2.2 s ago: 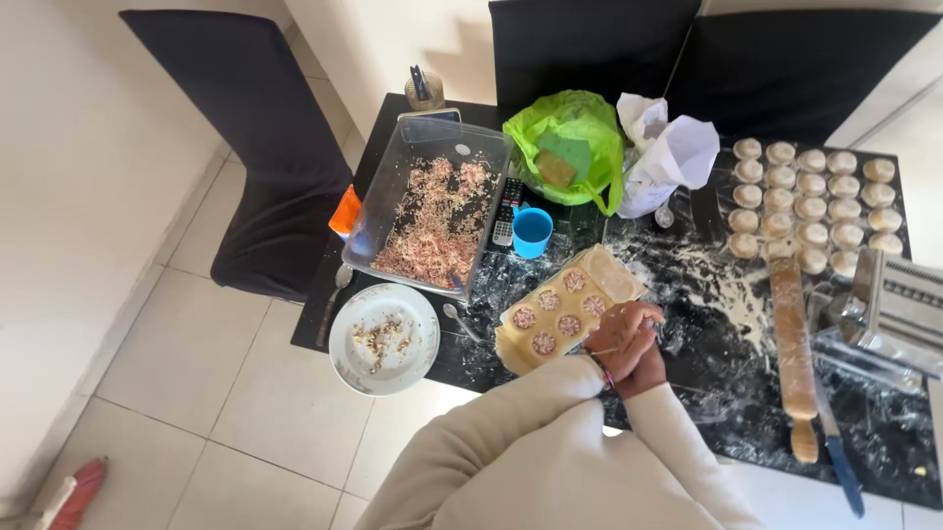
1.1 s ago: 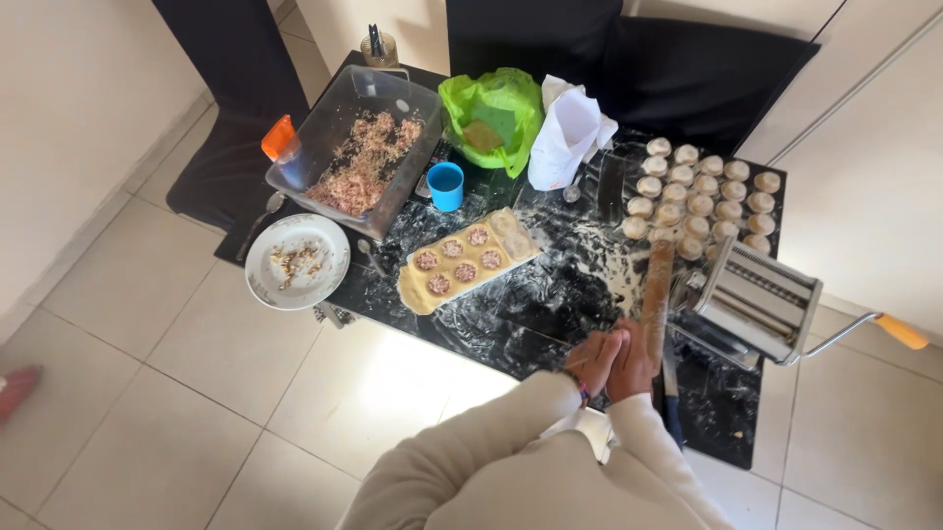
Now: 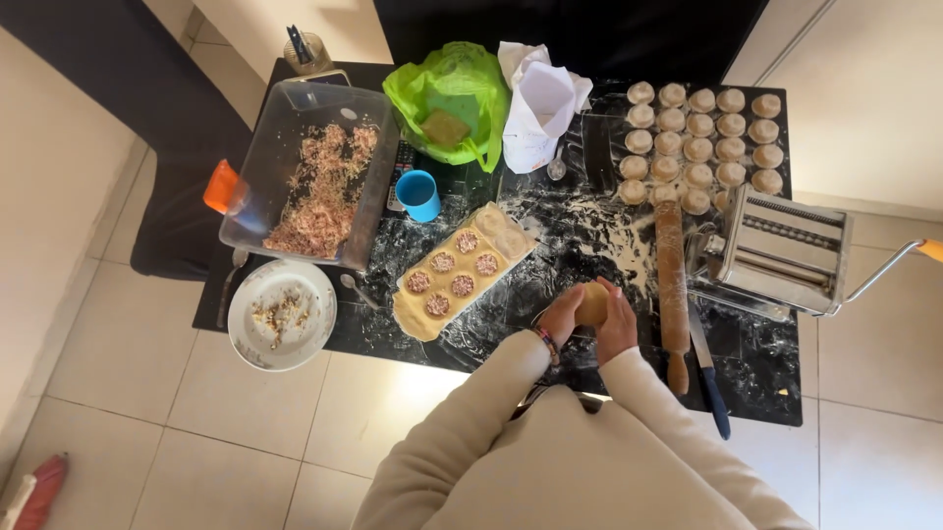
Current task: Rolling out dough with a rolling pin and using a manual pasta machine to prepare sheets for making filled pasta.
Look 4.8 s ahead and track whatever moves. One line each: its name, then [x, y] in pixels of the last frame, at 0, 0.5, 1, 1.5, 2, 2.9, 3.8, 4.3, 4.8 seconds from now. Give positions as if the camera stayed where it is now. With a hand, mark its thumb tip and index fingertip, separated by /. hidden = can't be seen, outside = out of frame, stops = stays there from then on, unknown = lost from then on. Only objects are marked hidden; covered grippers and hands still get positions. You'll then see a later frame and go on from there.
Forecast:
small piece of pasta dough: [592, 303] [588, 288] [569, 292] [585, 312] [582, 302] [582, 279] [576, 305] stops
left hand: [580, 288]/[584, 281] [581, 285]/[587, 280] [564, 257]/[561, 286] [577, 290]/[582, 304] [613, 311]/[600, 308] [571, 276]/[572, 267] [574, 293]/[585, 277] [602, 298]/[578, 311] [591, 300]/[572, 317]
right hand: [619, 289]/[597, 279] [608, 276]/[586, 289] [567, 301]/[574, 289] [605, 285]/[600, 287] [580, 283]/[592, 295] [596, 279]/[587, 278] [569, 319]/[565, 312] [586, 328]/[599, 305] [649, 357]/[683, 342]

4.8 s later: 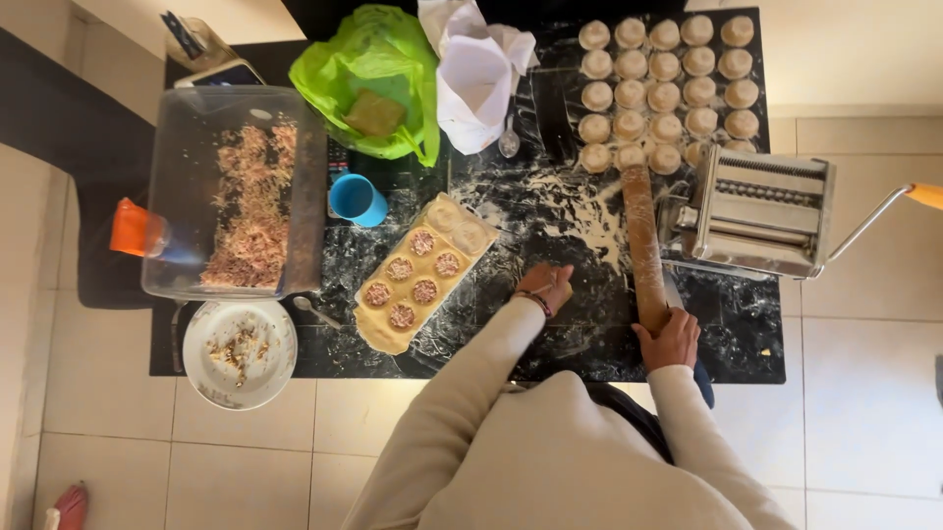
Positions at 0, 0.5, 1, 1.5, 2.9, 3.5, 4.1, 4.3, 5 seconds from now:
small piece of pasta dough: [555, 284] [555, 284] [555, 284] [555, 284] [555, 284] [555, 284] [562, 276] [563, 268] [616, 264]
wooden rolling pin: [645, 253] [596, 295] [587, 305] [607, 268] [623, 257] [594, 306] [635, 304] [664, 302] [680, 313]
left hand: [573, 270]/[555, 288] [519, 256]/[508, 230] [529, 270]/[536, 252] [563, 223]/[574, 195] [594, 206]/[591, 171] [536, 275]/[531, 239] [548, 266]/[528, 240] [563, 268]/[550, 265] [610, 249]/[603, 248]
right hand: [636, 328]/[670, 310] [636, 363]/[653, 338] [611, 365]/[633, 331] [669, 326]/[671, 320] [689, 308]/[707, 289] [636, 349]/[639, 328] [635, 380]/[664, 372] [655, 381]/[685, 382] [669, 390]/[698, 389]

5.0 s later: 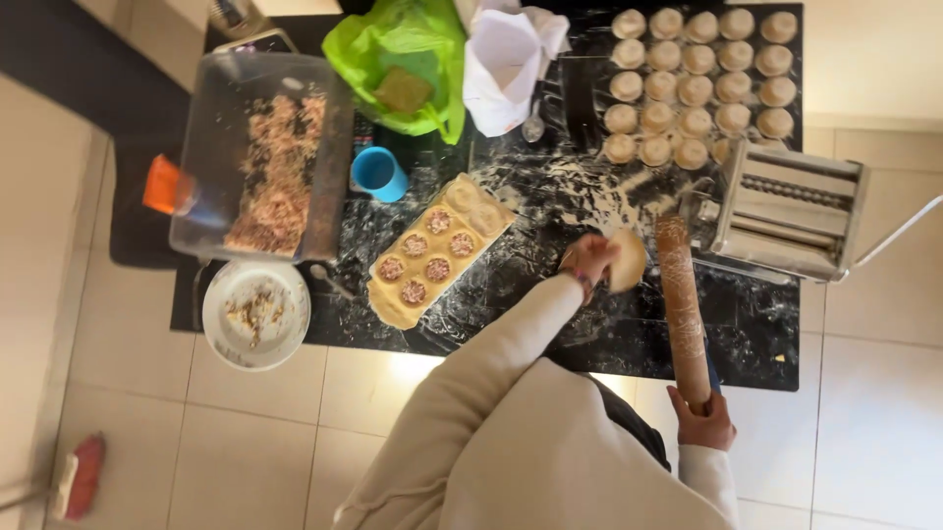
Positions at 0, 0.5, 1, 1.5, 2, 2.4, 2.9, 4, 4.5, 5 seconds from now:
small piece of pasta dough: [625, 261] [604, 224] [573, 298] [563, 287] [563, 287] [563, 287] [563, 287] [563, 287] [550, 295] [566, 307]
wooden rolling pin: [682, 311] [683, 325] [648, 319] [577, 322] [596, 312] [605, 305] [576, 327] [600, 303] [579, 316] [584, 326]
left hand: [619, 245]/[613, 244] [592, 240]/[576, 237] [561, 303]/[547, 299] [521, 261]/[518, 258] [553, 237]/[571, 211] [588, 216]/[594, 192] [527, 258]/[543, 238] [573, 221]/[578, 196] [518, 272]/[522, 241] [552, 325]/[573, 292]
right hand: [670, 390]/[701, 391] [670, 407]/[703, 408] [659, 399]/[693, 392] [611, 381]/[636, 363] [669, 347]/[684, 330] [680, 336]/[699, 318] [638, 371]/[653, 347] [656, 341]/[683, 325] [622, 355]/[647, 342] [611, 361]/[634, 338]

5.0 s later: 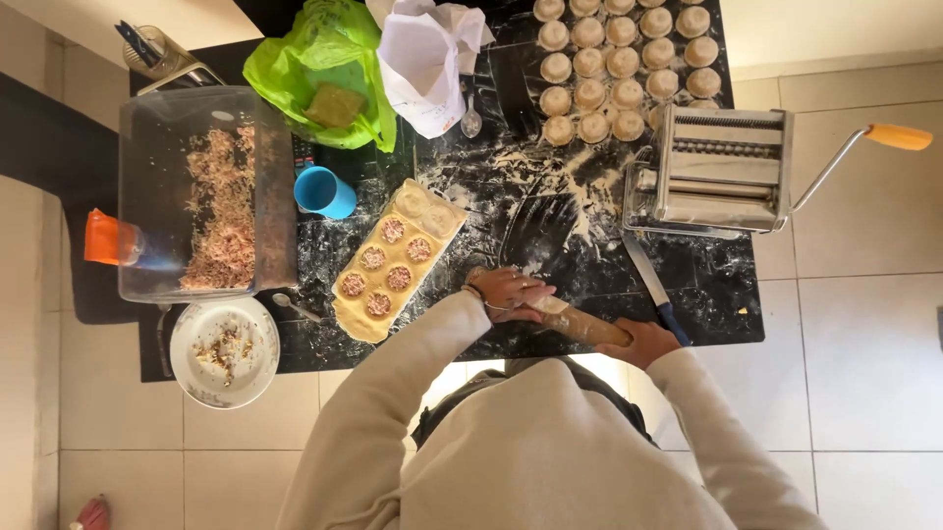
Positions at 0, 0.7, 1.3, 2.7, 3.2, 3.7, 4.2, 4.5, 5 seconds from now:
small piece of pasta dough: [547, 303] [547, 289] [563, 270] [534, 281] [540, 282] stops
wooden rolling pin: [567, 319] [570, 322] [577, 341] [613, 292] [616, 275] [628, 278] [565, 313] [574, 305] [574, 309]
left hand: [535, 323]/[551, 287] [550, 266]/[542, 268] [581, 245]/[567, 253] [557, 308]/[537, 267] [564, 304]/[550, 266] [547, 290]/[517, 255] [525, 254]/[525, 223] [536, 233]/[549, 207] [534, 246]/[543, 216]
right hand: [598, 351]/[618, 324] [625, 355]/[637, 322] [659, 357]/[661, 340] [627, 358]/[658, 345] [621, 345]/[651, 338] [633, 350]/[644, 350] [586, 367]/[611, 349] [599, 354]/[630, 329] [619, 352]/[638, 341]

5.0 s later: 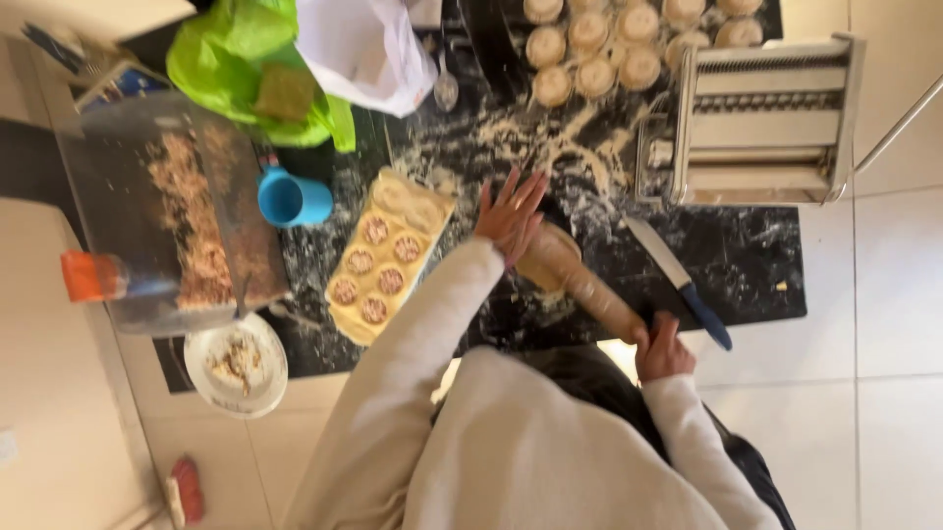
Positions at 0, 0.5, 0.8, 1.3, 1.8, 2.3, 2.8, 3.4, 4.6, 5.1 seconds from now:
small piece of pasta dough: [550, 258] [524, 267] [543, 262] [543, 262] [553, 237] [555, 253] stops
wooden rolling pin: [585, 289] [555, 295] [573, 286] [601, 268] [615, 245] [608, 259] [568, 290] [601, 281] [577, 286] [585, 273]
left hand: [535, 223]/[543, 187] [482, 268]/[484, 232] [507, 238]/[511, 200] [572, 181]/[571, 140] [568, 259]/[554, 216] [550, 249]/[506, 214] [523, 247]/[513, 206] [577, 198]/[579, 157] [532, 243]/[519, 202] [566, 197]/[560, 157]
right hand: [638, 330]/[660, 316] [598, 350]/[624, 317] [625, 329]/[658, 300] [624, 324]/[648, 285] [649, 309]/[636, 309] [625, 351]/[642, 321] [591, 346]/[616, 321] [635, 322]/[669, 300] [611, 334]/[640, 313] [608, 329]/[626, 294]

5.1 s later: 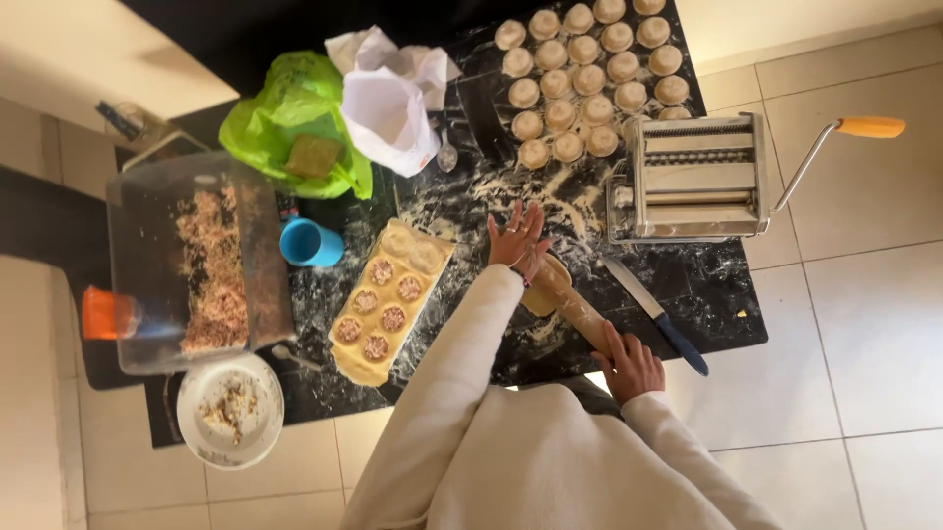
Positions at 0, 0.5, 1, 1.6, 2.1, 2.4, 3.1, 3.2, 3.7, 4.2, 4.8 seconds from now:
small piece of pasta dough: [545, 287] [545, 287] [535, 294] [535, 305] stops
wooden rolling pin: [570, 306] [584, 302] [595, 275] [571, 301] [558, 319] [555, 328] [536, 350] [537, 351] [558, 333] [566, 331] [575, 308]
left hand: [550, 242]/[542, 209] [577, 210]/[572, 176] [543, 302]/[529, 264] [532, 221]/[513, 184] [527, 271]/[520, 230] [511, 287]/[507, 252] [488, 366]/[482, 321] [489, 368]/[479, 328] [506, 336]/[503, 297] [523, 301]/[517, 273] [546, 254]/[534, 213]
right hand: [596, 357]/[608, 322] [615, 329]/[602, 324] [641, 324]/[623, 363] [600, 337]/[614, 303] [596, 346]/[616, 312] [595, 367]/[604, 330] [591, 370]/[597, 341] [592, 371]/[597, 341] [591, 372]/[615, 340] [619, 338]/[632, 316] [649, 312]/[667, 285]

